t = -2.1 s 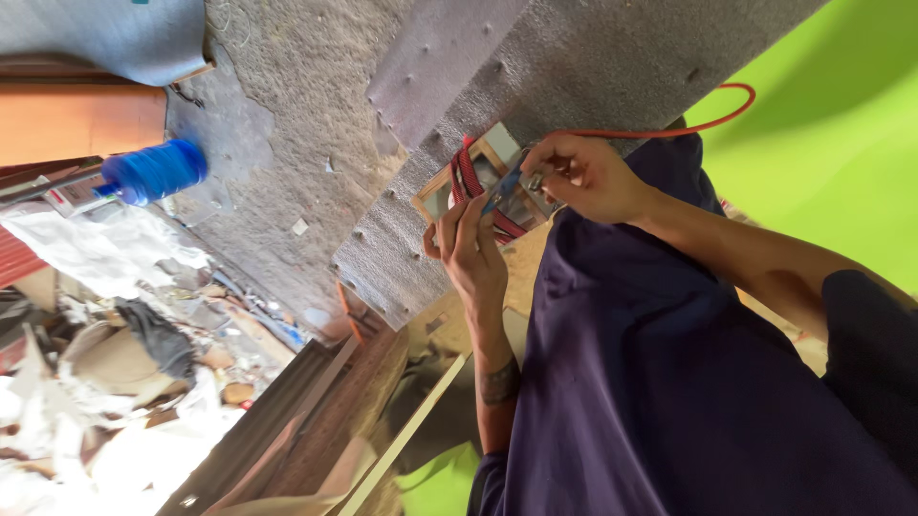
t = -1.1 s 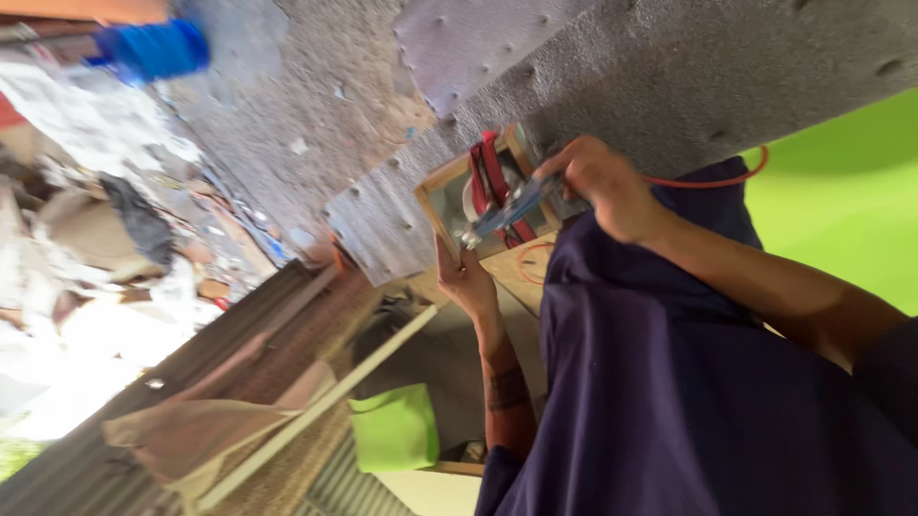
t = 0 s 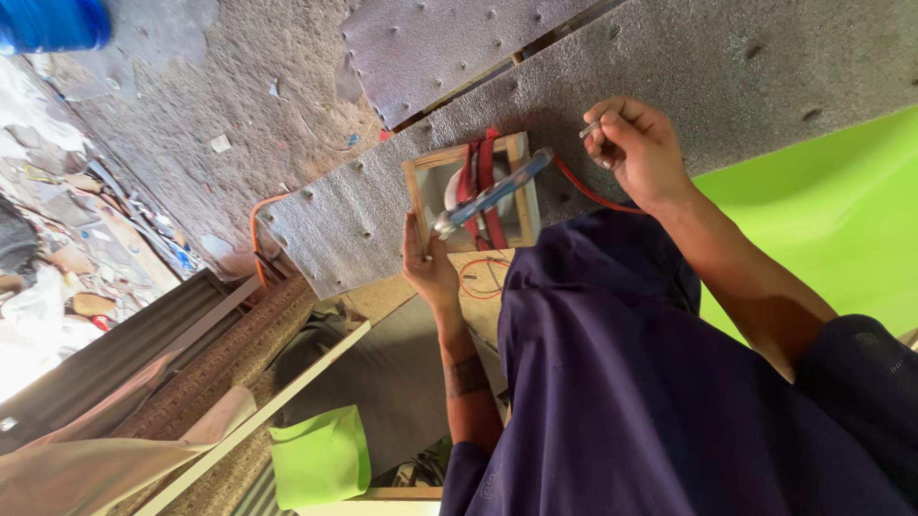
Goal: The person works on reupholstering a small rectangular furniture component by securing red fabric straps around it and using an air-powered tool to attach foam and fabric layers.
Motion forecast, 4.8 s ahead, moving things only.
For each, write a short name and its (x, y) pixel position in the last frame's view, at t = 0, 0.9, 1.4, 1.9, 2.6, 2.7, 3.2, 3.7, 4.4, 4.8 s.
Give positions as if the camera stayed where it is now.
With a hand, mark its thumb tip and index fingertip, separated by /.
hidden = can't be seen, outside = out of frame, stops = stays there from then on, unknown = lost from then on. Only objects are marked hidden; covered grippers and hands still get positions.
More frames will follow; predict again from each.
wooden box with red straps: (470, 195) (433, 188) stops
small metal knob with spring: (590, 130) (496, 306) (486, 309) (486, 284) (461, 305) (463, 302) (469, 308) (486, 316) (539, 242) (517, 220)
left hand: (435, 237)/(408, 214) (507, 366)/(471, 323) (496, 359)/(455, 330) (458, 298)/(446, 285) (463, 323)/(448, 327) (467, 320)/(451, 321) (474, 337)/(456, 309) (490, 331)/(476, 318) (524, 253)/(517, 238) (518, 229)/(512, 212)
right hand: (606, 117)/(594, 120) (497, 333)/(456, 278) (495, 328)/(455, 282) (499, 300)/(466, 277) (464, 304)/(455, 280) (469, 302)/(457, 274) (474, 304)/(456, 280) (487, 320)/(468, 297) (536, 249)/(535, 231) (518, 227)/(513, 208)

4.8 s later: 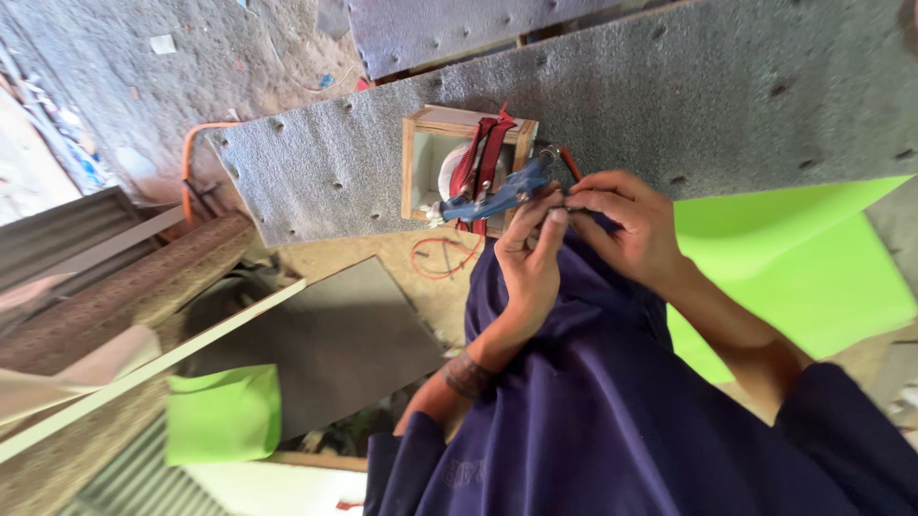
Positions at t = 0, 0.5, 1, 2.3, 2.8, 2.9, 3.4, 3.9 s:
blue air spray gun: (496, 198) (496, 198) (496, 198) (496, 198) (496, 198) (496, 198) (496, 198) (531, 185)
small metal knob with spring: (568, 205) (580, 193) (597, 214) (580, 219) (555, 193) (558, 192) (561, 191) (572, 193)
left hand: (563, 215)/(561, 196) (554, 223)/(557, 216) (590, 224)/(586, 211) (577, 217)/(574, 204) (531, 220)/(542, 200) (543, 213)/(552, 195) (554, 236)/(549, 215) (543, 206)/(530, 178)
right hand: (571, 213)/(575, 191) (604, 182)/(613, 160) (632, 234)/(619, 211) (613, 234)/(605, 218) (592, 185)/(587, 171) (579, 195)/(576, 178) (572, 196)/(577, 189) (580, 196)/(587, 184)

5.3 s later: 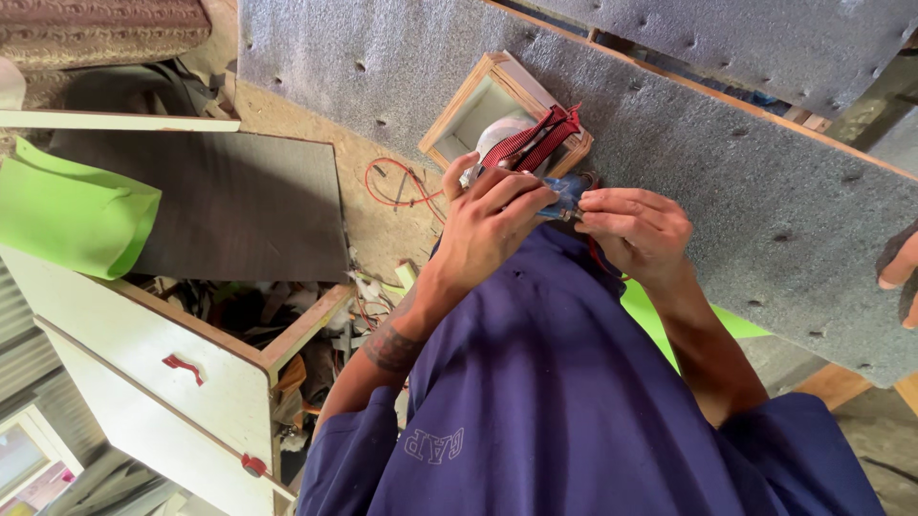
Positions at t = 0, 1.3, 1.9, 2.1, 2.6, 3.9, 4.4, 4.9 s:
blue air spray gun: (554, 193) (555, 209) (552, 222) (546, 229) (542, 230) (524, 225) (548, 205) (560, 212)
small metal knob with spring: (577, 214) (581, 223) (582, 230) (577, 241) (577, 251) (558, 237) (592, 228) (616, 238)
left hand: (544, 215)/(552, 193) (545, 223)/(556, 206) (549, 232)/(557, 212) (549, 238)/(555, 219) (550, 250)/(560, 227) (534, 249)/(546, 217) (550, 247)/(540, 210) (540, 238)/(548, 224)
right hand: (574, 224)/(591, 218) (574, 235)/(592, 212) (564, 246)/(581, 223) (560, 248)/(589, 228) (576, 269)/(591, 220) (574, 227)/(578, 227) (802, 74)/(842, 50) (606, 245)/(625, 226)

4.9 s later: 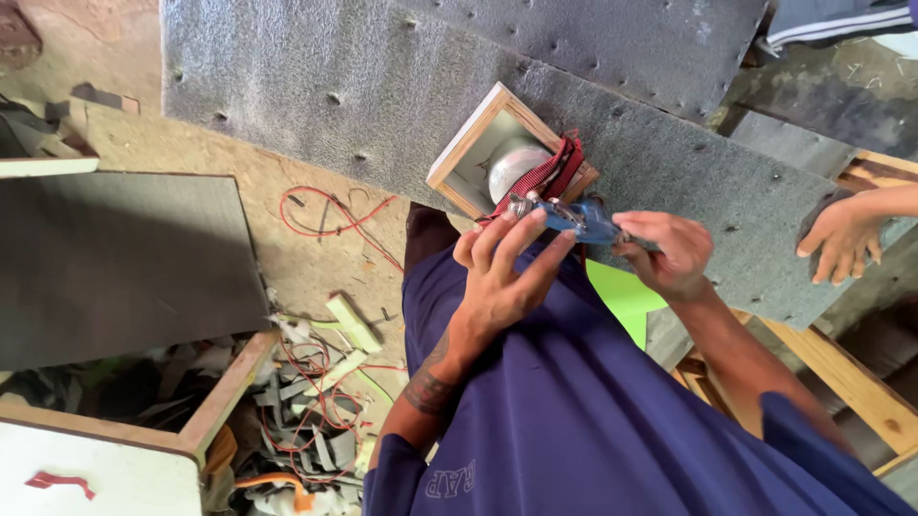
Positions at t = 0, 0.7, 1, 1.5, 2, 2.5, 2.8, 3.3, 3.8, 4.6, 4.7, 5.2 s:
blue air spray gun: (571, 219) (565, 219) (576, 205) (577, 198) (563, 194) (564, 197) (565, 201) (579, 198) (550, 201) (536, 192) stops
wooden box with red straps: (511, 161) (511, 161) (511, 161) (511, 161) (511, 161) (497, 175) (493, 175) (503, 178) (506, 211) (536, 251) stops
small metal knob with spring: (628, 238) (622, 226) (633, 219) (633, 216) (619, 218) (609, 225) (610, 228) (613, 237) (580, 258) (551, 226) stops
left hand: (551, 248)/(566, 233) (547, 241)/(549, 221) (556, 233)/(560, 210) (546, 232)/(530, 202) (507, 225)/(434, 198) (514, 229)/(465, 195) (510, 230)/(455, 200) (514, 232)/(459, 199) (522, 244)/(488, 217) (558, 260)/(569, 262) stops
right hand: (609, 246)/(624, 225) (601, 237)/(618, 213) (616, 225)/(634, 206) (607, 228)/(630, 199) (606, 221)/(621, 205) (596, 230)/(610, 204) (591, 232)/(607, 215) (593, 240)/(617, 223) (541, 246)/(535, 212) (512, 224)/(527, 216) stops

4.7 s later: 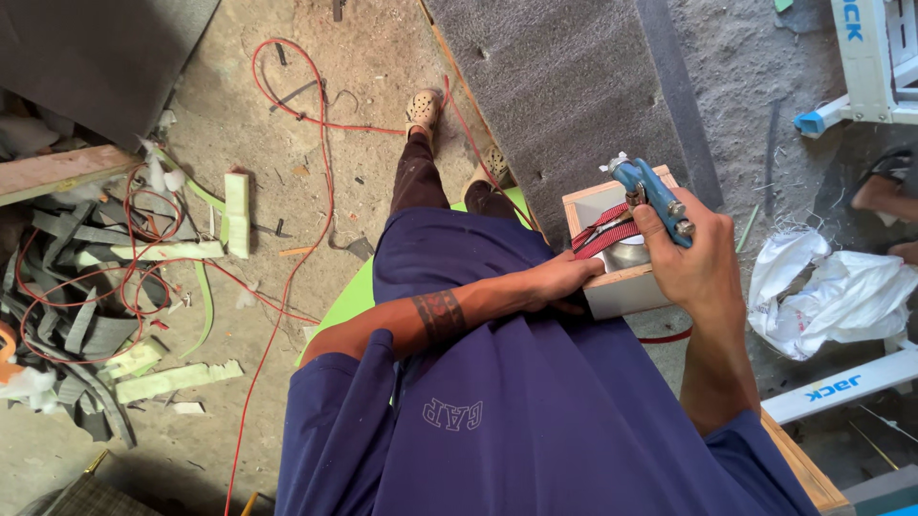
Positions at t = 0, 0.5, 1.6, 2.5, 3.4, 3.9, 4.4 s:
blue air spray gun: (653, 193) (653, 193) (698, 209) outside stops
wooden box with red straps: (620, 244) (621, 245) (682, 190) (806, 186) outside stops
left hand: (603, 267)/(606, 275) (605, 267)/(608, 277) (607, 233)/(613, 209) (684, 215)/(697, 180) (912, 467)/outside outside outside
right hand: (638, 204)/(647, 209) (637, 203)/(644, 207) (684, 233)/(708, 196) (812, 337)/(883, 332) outside outside outside

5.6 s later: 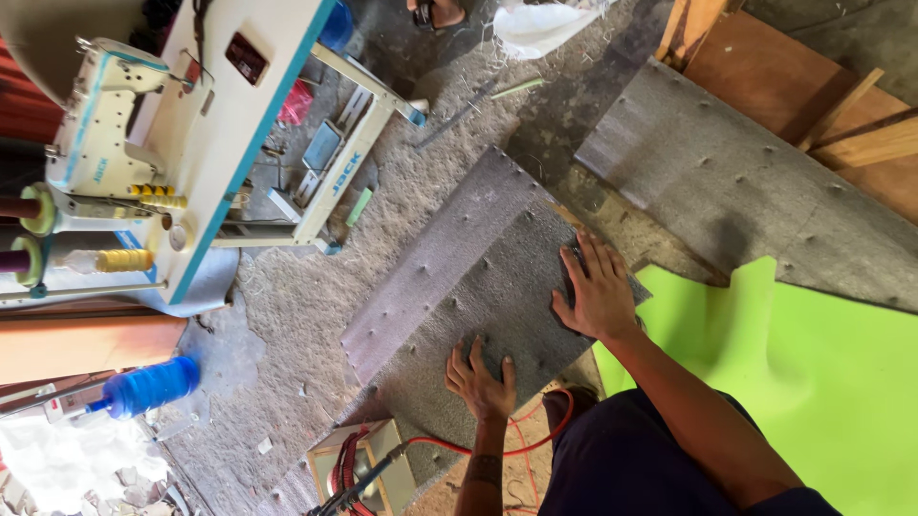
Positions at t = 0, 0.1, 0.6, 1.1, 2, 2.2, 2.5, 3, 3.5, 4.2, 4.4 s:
left hand: (506, 356)/(476, 339) (506, 359)/(475, 341) (503, 363)/(473, 345) (502, 362)/(474, 343) (506, 367)/(477, 349) (506, 371)/(472, 351) (504, 378)/(465, 354) (511, 407)/(477, 380) (504, 366)/(474, 344) (503, 373)/(474, 352) (502, 375)/(473, 354)
right hand: (558, 290)/(567, 246) (557, 293)/(566, 249) (557, 300)/(567, 257) (559, 300)/(569, 256) (562, 304)/(571, 260) (560, 306)/(570, 263) (550, 314)/(549, 277) outside outside outside outside

